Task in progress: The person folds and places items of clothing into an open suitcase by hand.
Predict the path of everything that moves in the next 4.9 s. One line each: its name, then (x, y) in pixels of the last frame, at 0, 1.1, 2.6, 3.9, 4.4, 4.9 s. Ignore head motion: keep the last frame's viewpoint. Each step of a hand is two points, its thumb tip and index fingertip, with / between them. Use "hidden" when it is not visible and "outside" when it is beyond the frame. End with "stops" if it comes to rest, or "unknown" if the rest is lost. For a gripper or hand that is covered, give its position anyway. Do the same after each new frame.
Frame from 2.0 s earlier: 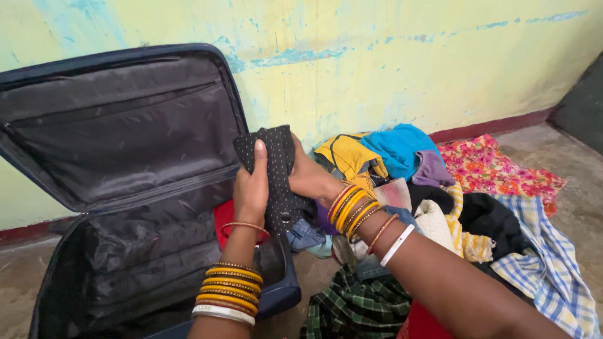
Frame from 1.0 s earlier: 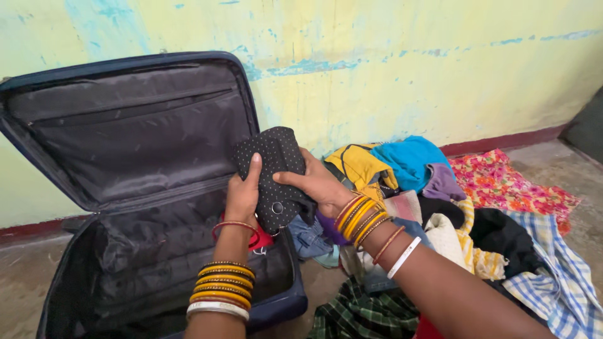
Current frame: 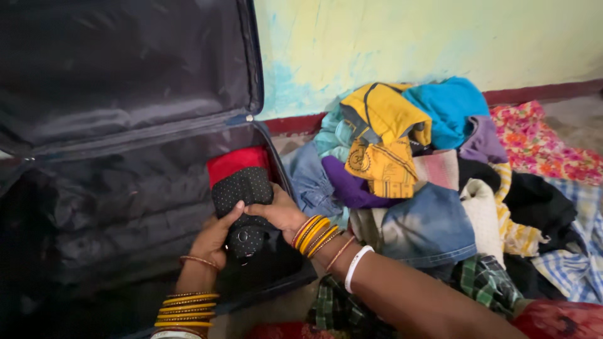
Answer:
black polka-dot garment: (243, 207) (250, 250) (250, 224) (227, 240) stops
purple knit pants with pink stripes: (352, 186) (352, 186) (352, 186) (352, 186) (351, 171) (419, 196)
left hand: (241, 205)/(243, 202) (236, 230)/(235, 235) (245, 242)/(233, 224) (331, 196)/(321, 187) (338, 200)/(324, 184) (379, 144)/(357, 124)
right hand: (246, 208)/(253, 186) (263, 245)/(243, 227) (251, 232)/(248, 224) (340, 200)/(335, 188) (340, 185)/(342, 174) (409, 107)/(407, 95)

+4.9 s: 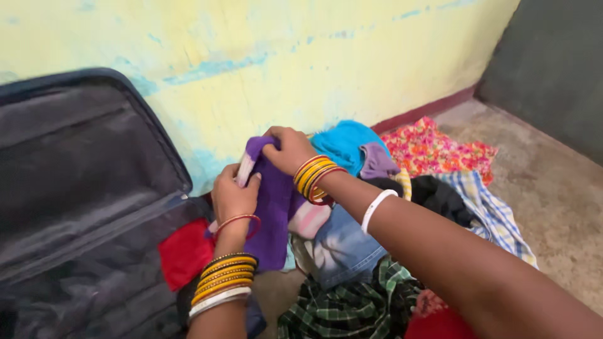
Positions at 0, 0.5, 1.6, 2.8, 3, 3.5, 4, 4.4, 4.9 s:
purple knit pants with pink stripes: (273, 202) (270, 180) (260, 202) (256, 178) (257, 188) (246, 196) (255, 191) (251, 185) (243, 170)
left hand: (260, 177)/(242, 167) (235, 179)/(208, 179) (239, 160)/(224, 157) (215, 151)/(182, 156) (214, 145)/(209, 156) (206, 166)/(200, 151) (213, 153)/(213, 140) (229, 156)/(225, 140) (211, 149)/(207, 135)
right hand: (264, 147)/(265, 138) (267, 128)/(261, 115) (244, 172)/(238, 151) (256, 137)/(265, 120) (246, 150)/(250, 130) (264, 181)/(254, 166) (250, 164)/(244, 146) (243, 143)/(237, 107) (248, 138)/(242, 132)

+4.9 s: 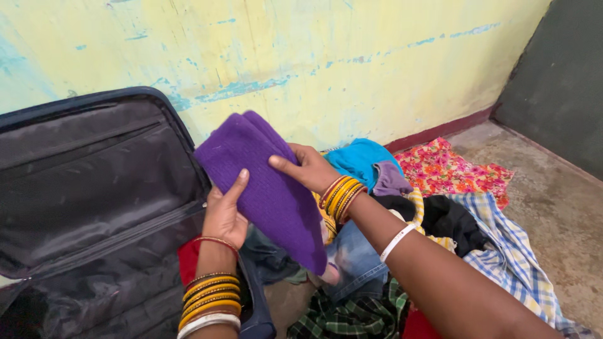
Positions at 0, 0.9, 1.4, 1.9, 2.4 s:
purple knit pants with pink stripes: (267, 191) (280, 218) (280, 224) (282, 209) (274, 202)
left hand: (240, 172)/(237, 159) (260, 175)/(260, 176) (257, 179)/(258, 177) (254, 171)/(256, 166) (263, 182)/(263, 174)
right hand: (272, 163)/(266, 157) (279, 170)/(283, 153) (265, 176)/(261, 157) (273, 161)/(273, 135) (281, 144)/(285, 128)

